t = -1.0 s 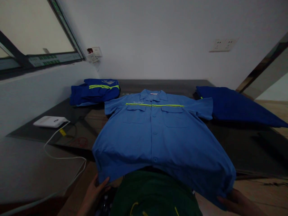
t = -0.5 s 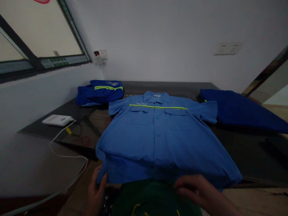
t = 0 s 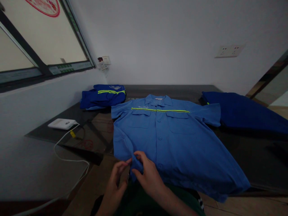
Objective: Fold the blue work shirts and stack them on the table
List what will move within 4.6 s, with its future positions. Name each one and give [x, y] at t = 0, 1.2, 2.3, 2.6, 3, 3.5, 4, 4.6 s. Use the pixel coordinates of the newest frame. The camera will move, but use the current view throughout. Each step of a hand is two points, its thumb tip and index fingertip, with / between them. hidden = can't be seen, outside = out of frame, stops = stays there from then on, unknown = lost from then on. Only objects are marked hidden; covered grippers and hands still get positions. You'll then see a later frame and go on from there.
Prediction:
left hand: [126, 173]/[126, 164] [127, 96]/[127, 92] [157, 101]/[158, 97] [162, 108]/[161, 98] [158, 103]/[161, 100] [142, 99]/[145, 96] [145, 99]/[146, 99] [143, 97]/[144, 95]
right hand: [134, 172]/[132, 154] [132, 194]/[123, 189] [156, 196]/[145, 190] [167, 208]/[152, 200] [167, 109]/[167, 103] [160, 102]/[159, 101] [162, 107]/[164, 106] [167, 111]/[166, 107]

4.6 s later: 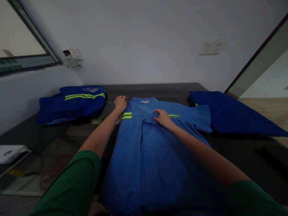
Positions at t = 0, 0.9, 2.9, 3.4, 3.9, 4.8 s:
light blue work shirt: [148, 146] [146, 156] [148, 156] [148, 163] [148, 155] [147, 151]
left hand: [126, 101]/[127, 99] [138, 193]/[136, 201] [108, 214]/[114, 203] [107, 174]/[110, 180] [133, 124]/[132, 117] [134, 121]/[134, 116]
right hand: [155, 118]/[154, 113] [141, 121]/[138, 121] [146, 129]/[139, 123] outside/[145, 205] outside/[133, 214] outside

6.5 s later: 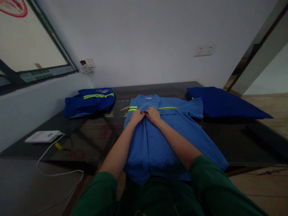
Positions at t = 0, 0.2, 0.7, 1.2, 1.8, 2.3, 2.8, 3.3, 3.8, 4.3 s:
left hand: [143, 114]/[143, 115] [144, 114]/[144, 115] [143, 114]/[145, 112] [144, 111]/[145, 112] [144, 111]/[145, 111] [142, 110]/[144, 111] [141, 112]/[145, 109] [142, 112]/[144, 111] [145, 112]/[145, 113] [144, 112]/[146, 111]

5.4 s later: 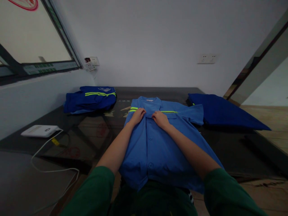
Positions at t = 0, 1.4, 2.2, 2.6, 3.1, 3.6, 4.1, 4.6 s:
left hand: [144, 112]/[146, 113] [146, 114]/[147, 113] [146, 115]/[147, 109] [146, 115]/[145, 109] [147, 114]/[145, 108] [138, 108]/[135, 105] stops
right hand: [153, 118]/[152, 118] [151, 123]/[150, 120] [148, 123]/[146, 121] [150, 120]/[147, 119] [155, 110]/[155, 106] [151, 114]/[151, 110] [144, 112]/[144, 111] [142, 115]/[142, 113]

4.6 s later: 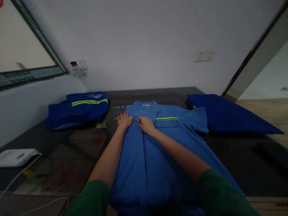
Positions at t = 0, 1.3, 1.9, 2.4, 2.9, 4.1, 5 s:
left hand: [132, 116]/[128, 113] [129, 108]/[131, 106] [134, 111]/[134, 109] [136, 112]/[134, 108] [136, 111]/[134, 108] [137, 122]/[136, 117] [136, 122]/[135, 117]
right hand: [139, 125]/[138, 122] [134, 122]/[135, 121] [135, 123]/[138, 123] [136, 124]/[138, 119] [139, 135]/[139, 128] [142, 135]/[139, 127] [143, 134]/[139, 128]

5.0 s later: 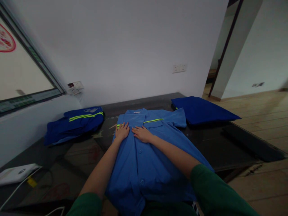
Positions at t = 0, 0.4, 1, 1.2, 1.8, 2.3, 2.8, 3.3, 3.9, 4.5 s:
light blue work shirt: [140, 150] [140, 151] [145, 151] [146, 150] [139, 151] [136, 148] stops
left hand: [128, 127]/[128, 123] [131, 125]/[131, 119] [175, 123]/[177, 120] [168, 117]/[170, 117] [131, 120]/[135, 117] [137, 131]/[137, 118] [143, 205]/[142, 197] [141, 194]/[145, 187] [147, 198]/[153, 196] [131, 154]/[134, 151]
right hand: [134, 136]/[131, 132] [166, 150]/[161, 149] [201, 184]/[197, 175] [206, 188]/[202, 178] outside/[140, 193] outside/[142, 211] [168, 189]/[170, 188] [170, 185]/[171, 197] [172, 187]/[174, 197] [163, 130]/[162, 130]

